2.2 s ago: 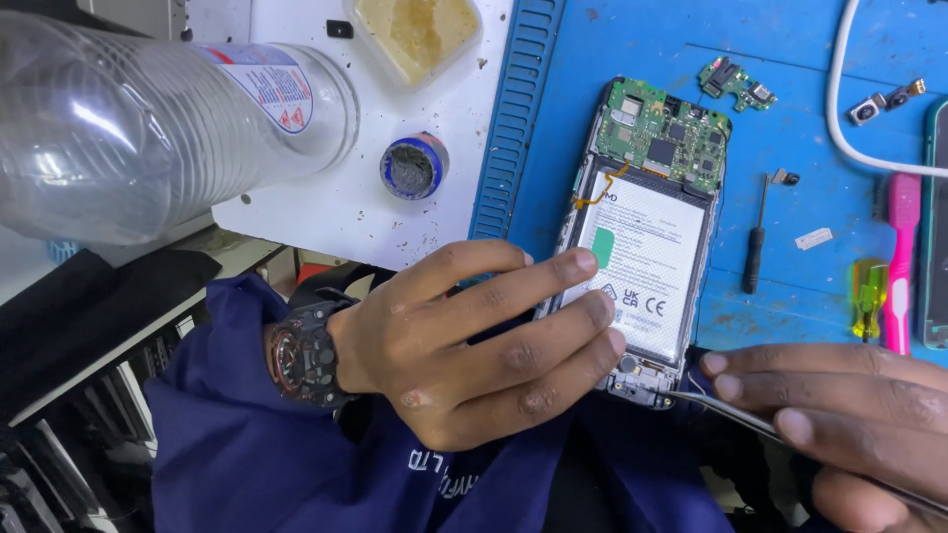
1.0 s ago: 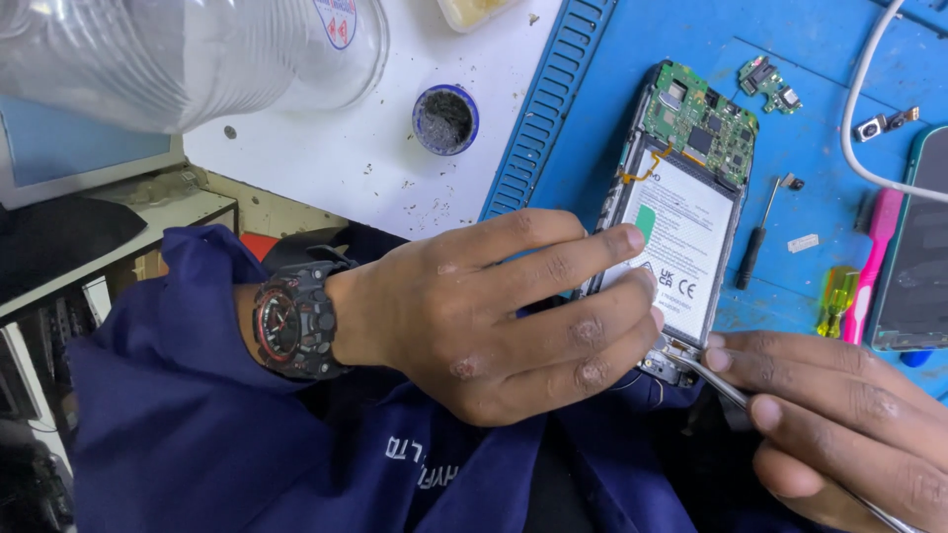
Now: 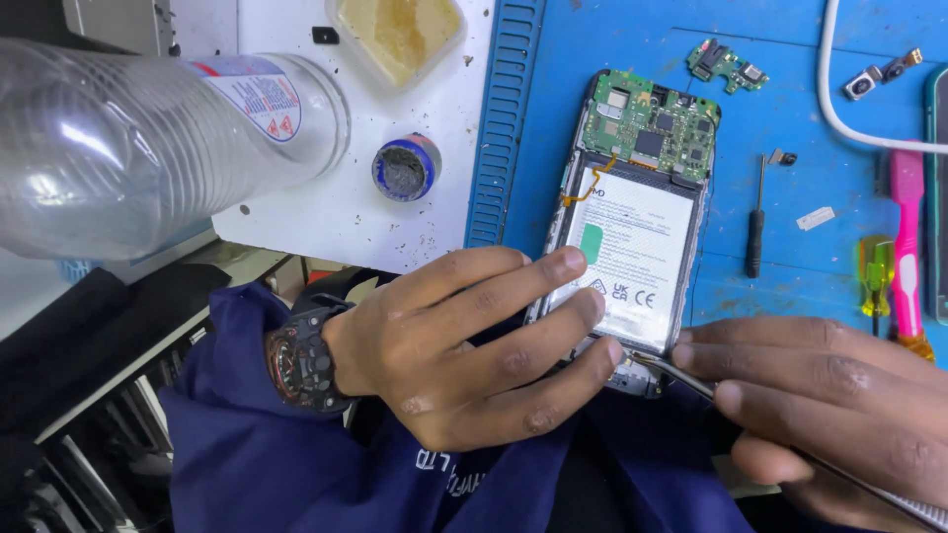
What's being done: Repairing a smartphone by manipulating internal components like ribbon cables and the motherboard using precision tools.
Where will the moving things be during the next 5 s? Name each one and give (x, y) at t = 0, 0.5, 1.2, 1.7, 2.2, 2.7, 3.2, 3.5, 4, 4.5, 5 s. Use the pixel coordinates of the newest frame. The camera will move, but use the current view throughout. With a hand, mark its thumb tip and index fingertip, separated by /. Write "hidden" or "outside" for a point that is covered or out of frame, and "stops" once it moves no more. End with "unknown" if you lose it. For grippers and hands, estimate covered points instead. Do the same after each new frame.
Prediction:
opened smartphone: (627, 234) (631, 237) (637, 244) (640, 244) (634, 232) (628, 230) (624, 232) (619, 232) (611, 249) (520, 219) (481, 224)
metal tweezers: (785, 441) (783, 456) (858, 444) (817, 419) (711, 415) (672, 405) (671, 409) (672, 413) (779, 381) (692, 412) (555, 370)
left hand: (610, 358)/(612, 351) (612, 363)/(618, 354) (587, 384)/(604, 357) (585, 331)/(608, 319) (545, 323)/(587, 303) (559, 326)/(589, 310) (557, 328)/(587, 315) (552, 326)/(585, 313) (565, 365)/(583, 351) (457, 272)/(440, 262) (434, 274)/(440, 245)
right hand: (751, 475)/(705, 393) (728, 488)/(701, 415) (894, 411)/(811, 392) (759, 451)/(781, 403) (680, 445)/(662, 396) (673, 446)/(640, 398) (671, 448)/(638, 404) (661, 455)/(641, 410) (742, 488)/(706, 427) (654, 415)/(638, 372) (528, 360)/(519, 333)

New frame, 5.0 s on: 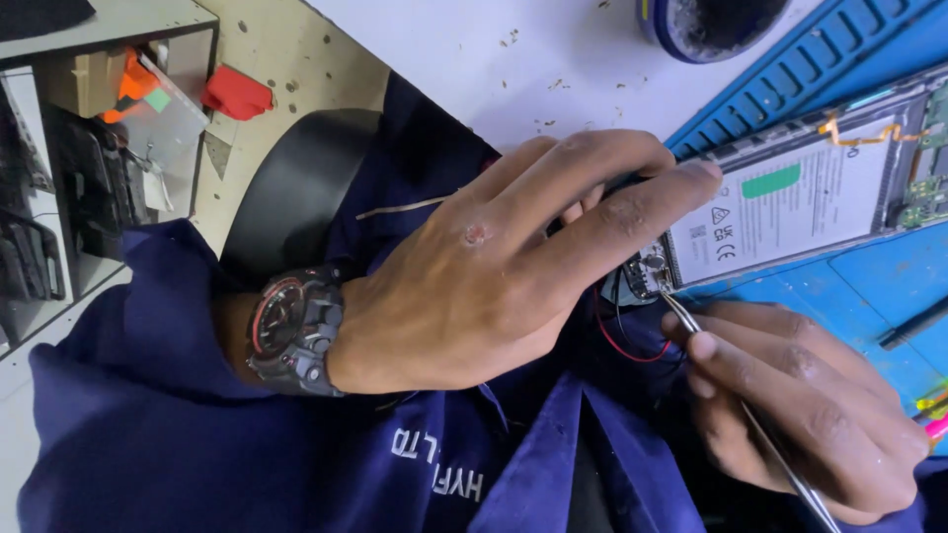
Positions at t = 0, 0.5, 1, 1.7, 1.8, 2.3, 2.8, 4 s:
opened smartphone: (829, 185) (798, 180) (782, 184) (765, 184) (762, 185) (751, 186) stops
metal tweezers: (751, 417) (731, 399) (721, 409) (710, 407) (709, 405) (699, 402) (684, 411) (690, 409)
left hand: (617, 205)/(706, 179) (679, 168)/(724, 160) (704, 195)/(730, 171) (682, 163)/(741, 161) (682, 167)/(739, 163) (677, 166)/(732, 160) (670, 175)/(723, 170) (694, 250)/(727, 173)
right hand: (693, 380)/(690, 338) (668, 376)/(687, 334) (664, 358)/(670, 337) (653, 339)/(662, 323) (655, 337)/(664, 324) (651, 323)/(662, 316) (651, 306)/(655, 322) (653, 313)/(658, 314)

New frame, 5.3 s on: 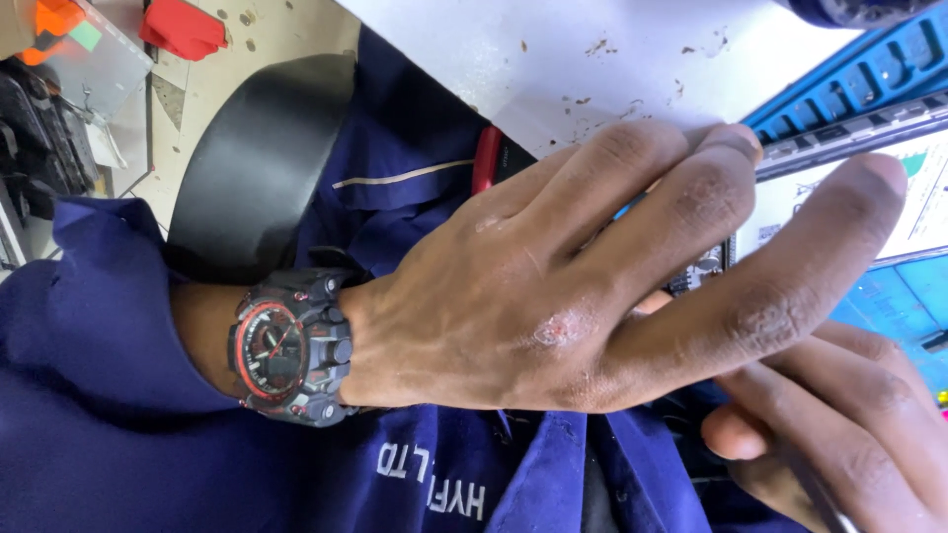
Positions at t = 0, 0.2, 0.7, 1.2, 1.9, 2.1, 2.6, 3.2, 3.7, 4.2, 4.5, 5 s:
opened smartphone: (918, 192) (926, 191) (922, 181) (944, 189) (943, 187) (940, 193) outside outside (928, 204) (911, 206) (896, 207) (900, 210)
metal tweezers: (800, 466) (797, 462) (805, 446) (784, 459) (814, 455) (808, 454) (847, 443) (807, 454) (774, 450) (774, 441) (769, 438) (784, 440)
left hand: (770, 176)/(872, 181) (771, 173)/(878, 182) (759, 197)/(870, 196) (770, 195)/(888, 189) (776, 181)/(887, 189) (775, 185)/(881, 190) (762, 251)/(735, 246) (760, 263)/(718, 258) (741, 239)/(786, 225) (753, 245)/(784, 226) (747, 243)/(779, 222) (740, 231)/(787, 220)
right hand: (720, 449)/(721, 355) (722, 437)/(719, 348) (735, 420)/(715, 343) (703, 377)/(714, 341) (734, 387)/(727, 349) (741, 382)/(741, 341) (773, 403)/(784, 347) (750, 391)/(768, 363) (724, 391)/(743, 365) (739, 371)/(766, 343) (733, 368)/(761, 344) (733, 332)/(751, 346)

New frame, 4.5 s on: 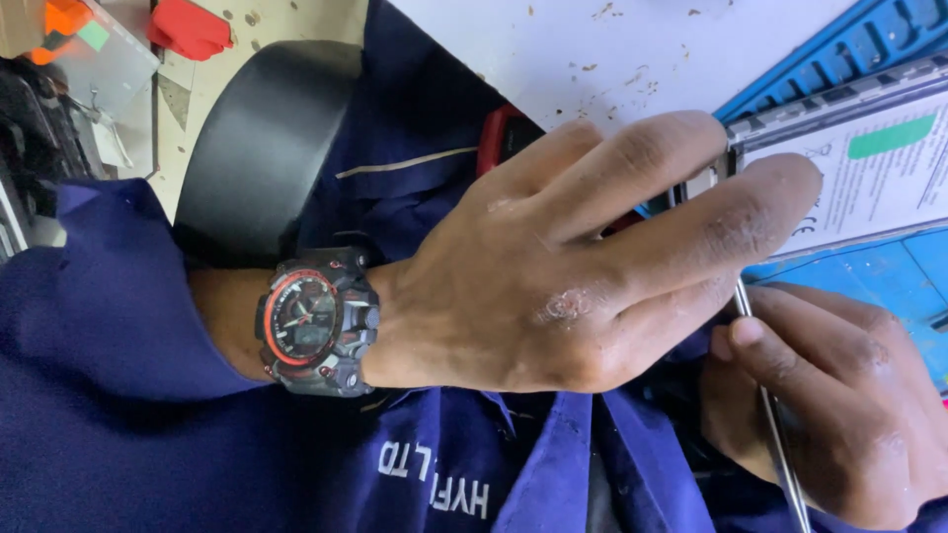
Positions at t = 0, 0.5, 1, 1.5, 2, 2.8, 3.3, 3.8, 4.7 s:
opened smartphone: (895, 169) (898, 171) (904, 168) (908, 164) (927, 163) (927, 164) (941, 170) outside outside
metal tweezers: (772, 415) (787, 416) (790, 417) (789, 414) (805, 422) (799, 424) (803, 437) outside outside
left hand: (747, 212)/(779, 189) (740, 199)/(787, 187) (753, 204)/(809, 178) (749, 199)/(802, 180) (766, 202)/(796, 180) (774, 203)/(808, 183) (790, 218)/(829, 183) (766, 266)/(746, 268) (795, 373)/(887, 375)
right hand: (736, 347)/(763, 322) (735, 309)/(753, 322) (738, 333)/(760, 319) (739, 325)/(754, 328) (744, 328)/(773, 328) (754, 339)/(770, 340) (742, 338)/(753, 324) (896, 456)/(941, 468) (923, 408)/outside

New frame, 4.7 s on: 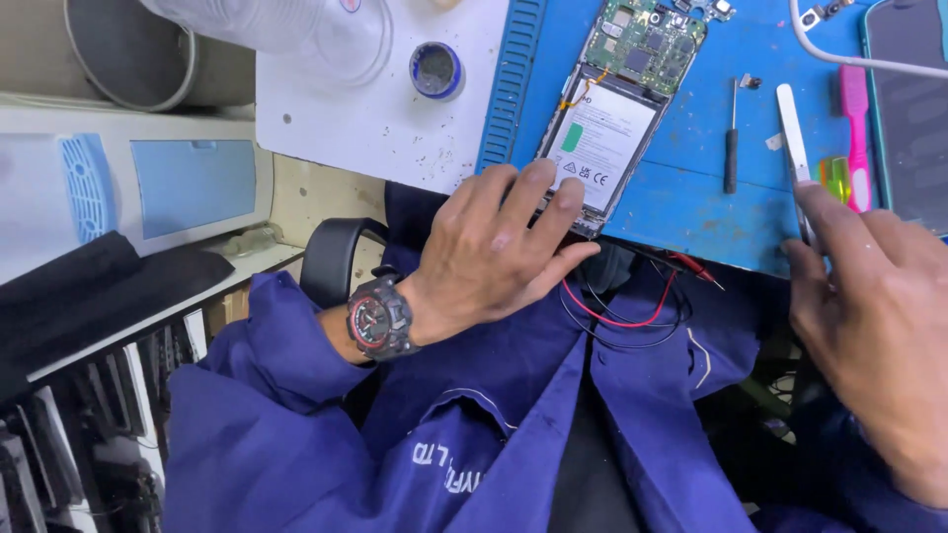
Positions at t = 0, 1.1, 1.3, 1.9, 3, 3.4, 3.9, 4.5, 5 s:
opened smartphone: (615, 116) (598, 112) (586, 106) (585, 121) (631, 96) (684, 55) (681, 90) (674, 94) (639, 174)
metal tweezers: (797, 160) hidden hidden hidden (794, 124) stops
left hand: (601, 237)/(565, 190) (579, 158)/(554, 186) (565, 156)/(545, 182) (547, 149)/(551, 161) (590, 175)/(604, 173) (693, 155)/(686, 123) (706, 95)/(727, 116) (702, 116)/(721, 120) (622, 94)/(660, 151)
right hand: (803, 254)/(804, 189) (683, 257)/(660, 243) (643, 236)/(634, 231) (593, 209)/(613, 201) (651, 205)/(631, 180) (745, 128)/(711, 128) (741, 231)/(722, 161) (746, 215)/(714, 164) (695, 303)/(671, 290)

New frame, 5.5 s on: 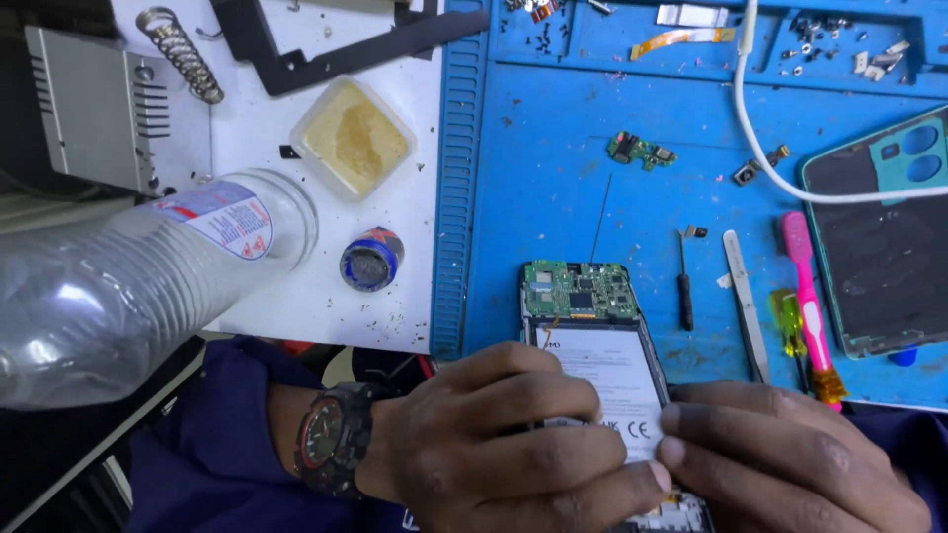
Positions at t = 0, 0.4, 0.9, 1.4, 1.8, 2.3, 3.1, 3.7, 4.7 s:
opened smartphone: (600, 373) (601, 371) (603, 371) (609, 372) (616, 359) (609, 356) (589, 343) (592, 342) (600, 346)
left hand: (621, 498)/(658, 482) (630, 499)/(650, 484) (631, 492)/(665, 479) (637, 486)/(666, 466) (650, 487)/(684, 451) (626, 474)/(675, 450) (597, 461)/(642, 457) (608, 463)/(661, 446) (617, 452)/(665, 443)
right hand: (698, 519)/(656, 447) (681, 493)/(654, 438) (687, 497)/(659, 433) (716, 476)/(680, 430) (733, 464)/(687, 415) (724, 465)/(692, 415) (706, 465)/(689, 402) (703, 479)/(689, 400) (739, 460)/(738, 412)

